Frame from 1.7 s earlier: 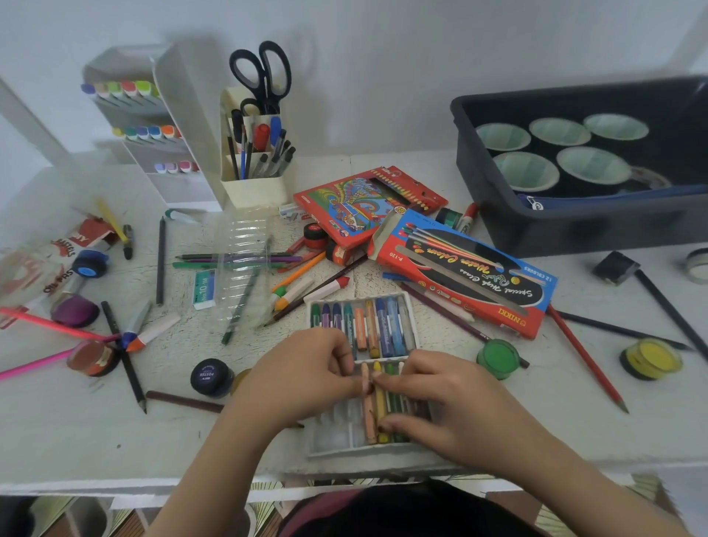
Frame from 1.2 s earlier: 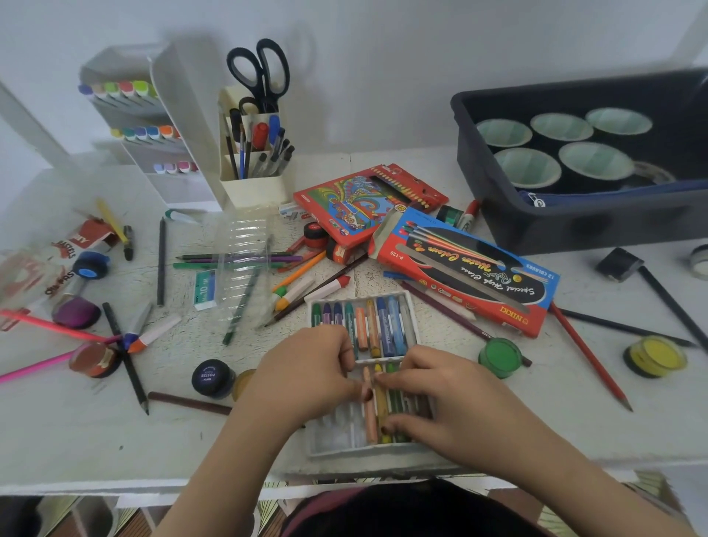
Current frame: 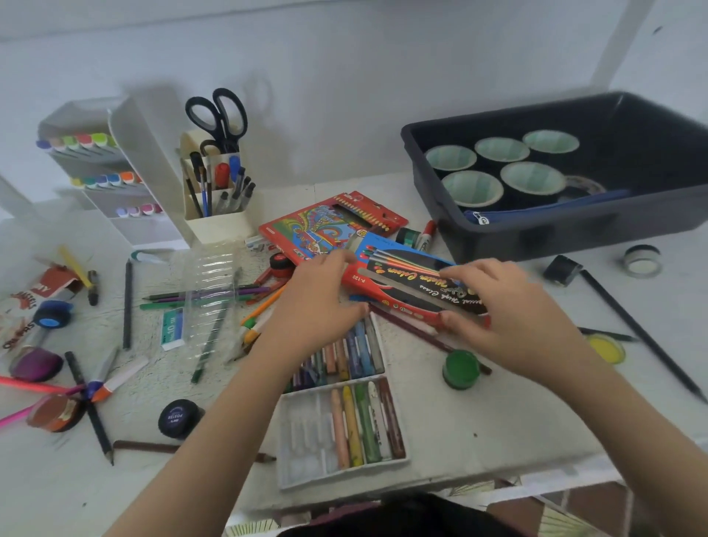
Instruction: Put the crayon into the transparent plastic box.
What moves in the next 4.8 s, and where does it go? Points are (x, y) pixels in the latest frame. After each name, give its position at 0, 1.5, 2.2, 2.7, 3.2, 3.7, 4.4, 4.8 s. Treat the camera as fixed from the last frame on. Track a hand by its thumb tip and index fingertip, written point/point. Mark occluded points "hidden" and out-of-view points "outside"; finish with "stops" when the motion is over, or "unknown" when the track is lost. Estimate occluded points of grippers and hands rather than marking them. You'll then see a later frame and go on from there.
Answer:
red and blue watercolour box: (415, 283) (607, 305) (628, 309) stops
pink oil pastel: hidden (368, 283) hidden hidden (388, 286) (390, 290) (346, 341) (331, 431)
red pencil: (540, 356) (540, 356) (568, 370) (455, 330) stops
left hand: (370, 306)/(360, 259) (517, 262)/(536, 266) (403, 296)/(416, 288) (403, 311)/(417, 303) (370, 275)/(384, 262) (374, 279)/(381, 276) (338, 332)/(340, 317) (268, 338)/(277, 332)
right hand: (437, 316)/(438, 268) (622, 293)/(613, 258) (476, 293)/(469, 275) (444, 299)/(439, 296) (426, 296)/(421, 293) (409, 299)/(404, 297) (345, 306)/(343, 311) (297, 406)/(296, 395)

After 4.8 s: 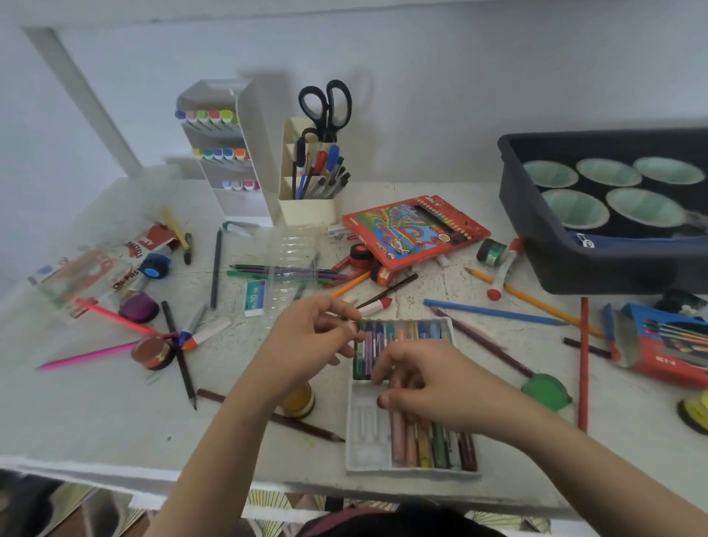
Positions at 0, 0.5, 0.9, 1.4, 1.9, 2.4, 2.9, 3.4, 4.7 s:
red coloured-pencil box: (414, 229) (414, 229) (414, 229) (417, 220) (416, 186) (430, 194) (466, 221) stops
left hand: (350, 323)/(361, 319) (341, 328)/(352, 321) (353, 276)/(358, 261) (367, 254)/(377, 230) (330, 170)/(355, 186) (419, 214)/(402, 205) (371, 236)/(385, 223) (339, 249)/(331, 250) (320, 269)/(325, 252)
right hand: (372, 394)/(373, 384) (373, 423)/(372, 377) (401, 273)/(410, 286) (416, 242)/(418, 245) (466, 191)/(448, 196) (454, 192)/(458, 195) (419, 219)/(419, 209) (359, 236)/(376, 234) (374, 296)/(371, 278)

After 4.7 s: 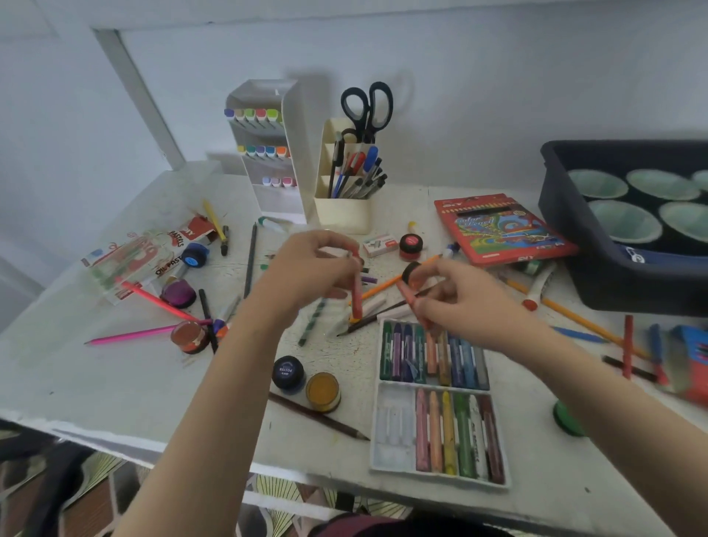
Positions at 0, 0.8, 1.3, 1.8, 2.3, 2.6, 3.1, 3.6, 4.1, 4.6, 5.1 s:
red oil pastel: (356, 290) (395, 422) (394, 422) (394, 423) (394, 430) stops
orange-red oil pastel: (414, 302) (419, 417) (411, 423) (408, 426) (407, 429) (409, 430) (408, 430) (406, 435) stops
black oil pastel: (225, 240) (225, 240) (225, 240) (225, 240) (225, 240) (225, 240) (225, 240) (225, 240) (225, 240) (225, 236) (242, 251)
left hand: (355, 268)/(360, 251) (405, 390)/(397, 368) (400, 390)/(390, 368) (388, 391)/(388, 369) (387, 400)/(391, 367) (396, 420)/(394, 372) (402, 380)/(393, 358) (294, 289)/(287, 288) (119, 253)/(113, 246) (102, 265)/(103, 242) (116, 243)/(123, 225)
right hand: (408, 298)/(405, 280) (409, 417)/(407, 387) (396, 423)/(400, 388) (399, 410)/(404, 379) (396, 420)/(407, 380) (396, 419)/(407, 380) (402, 387)/(407, 387) (320, 323)/(330, 328) (201, 245)/(222, 241) (225, 237)/(229, 237) (238, 249)/(238, 241)

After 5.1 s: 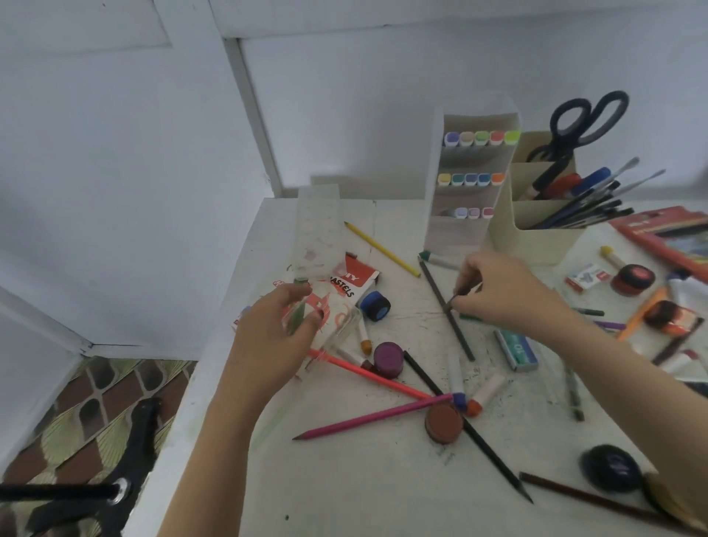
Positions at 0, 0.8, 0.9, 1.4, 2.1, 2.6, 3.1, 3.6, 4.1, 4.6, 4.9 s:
black oil pastel: (452, 301) outside outside outside outside outside stops
clear plastic lid: (268, 389) (268, 389) (268, 389) (268, 389) (268, 389) (268, 389) (268, 389) (278, 386) (400, 353) (406, 361) (401, 372)
left hand: (317, 306)/(315, 282) (516, 304)/(511, 274) (536, 309)/(532, 279) (558, 312)/(559, 283) (607, 323)/(600, 294) (667, 338)/(661, 304) (472, 296)/(465, 274) (359, 346)/(315, 302) (464, 362)/(405, 297) (455, 336)/(421, 297) (280, 315)/(254, 287)
right hand: (450, 300)/(456, 291) (701, 408)/outside outside outside outside outside outside (567, 313)/(556, 293) (368, 248)/(368, 232) (297, 261)/(302, 239) (357, 248)/(341, 207)

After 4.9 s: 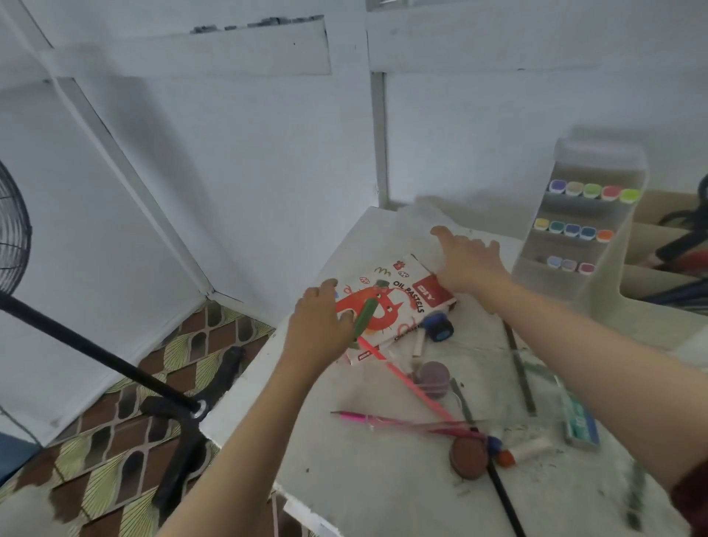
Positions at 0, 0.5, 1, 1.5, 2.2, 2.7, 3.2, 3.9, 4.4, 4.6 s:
white and red oil pastels box: (384, 304) (380, 304) (389, 297) (417, 267) outside outside outside outside (682, 447) outside
left hand: (351, 307)/(337, 278) (343, 312)/(338, 319) (357, 297)/(341, 293) (394, 261)/(352, 240) outside outside outside outside outside outside
right hand: (437, 269)/(433, 228) (435, 276)/(448, 293) (431, 285)/(440, 287) (450, 266)/(456, 249) outside outside outside outside outside outside

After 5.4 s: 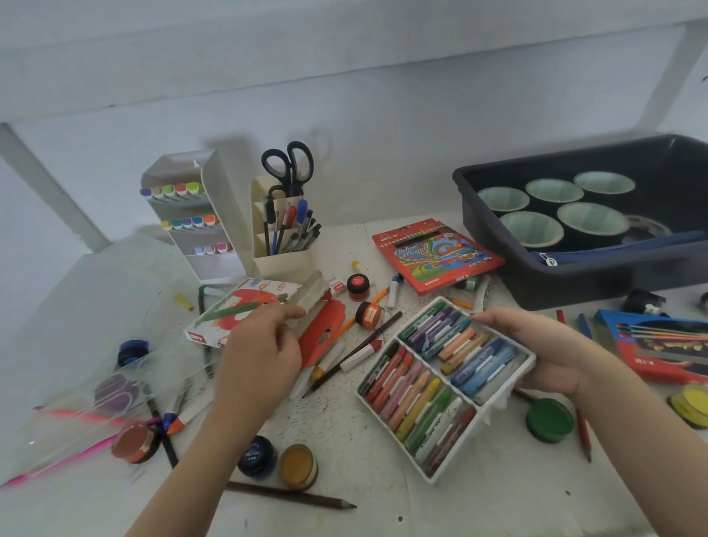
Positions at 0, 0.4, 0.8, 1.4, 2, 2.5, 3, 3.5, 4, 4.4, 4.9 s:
white tray of oil pastels: (440, 376) (448, 336) (436, 321) (423, 316) (428, 318) (419, 318) (402, 324) (418, 325) (451, 269) (432, 251) (413, 290)
white and red oil pastels box: (263, 316) (264, 311) (294, 306) (297, 324) (299, 329) (301, 319) (316, 332) (347, 331) (377, 285) (474, 331) (453, 335)
left hand: (282, 328)/(306, 309) (292, 341)/(302, 291) (315, 353)/(338, 288) (341, 364)/(360, 298) (348, 368)/(362, 301) (354, 366)/(354, 291) (384, 367)/(393, 293) (412, 374)/(421, 297) (445, 354)/(455, 261) (438, 342)/(487, 288) (413, 310)/(406, 273)
right hand: (471, 324)/(453, 335) (486, 298)/(465, 313) (472, 281)/(443, 296) (475, 285)/(454, 294) (478, 303)/(463, 310) (483, 290)/(469, 304) (458, 296)/(432, 302) (424, 291)/(379, 299) (432, 248)/(403, 269) unknown

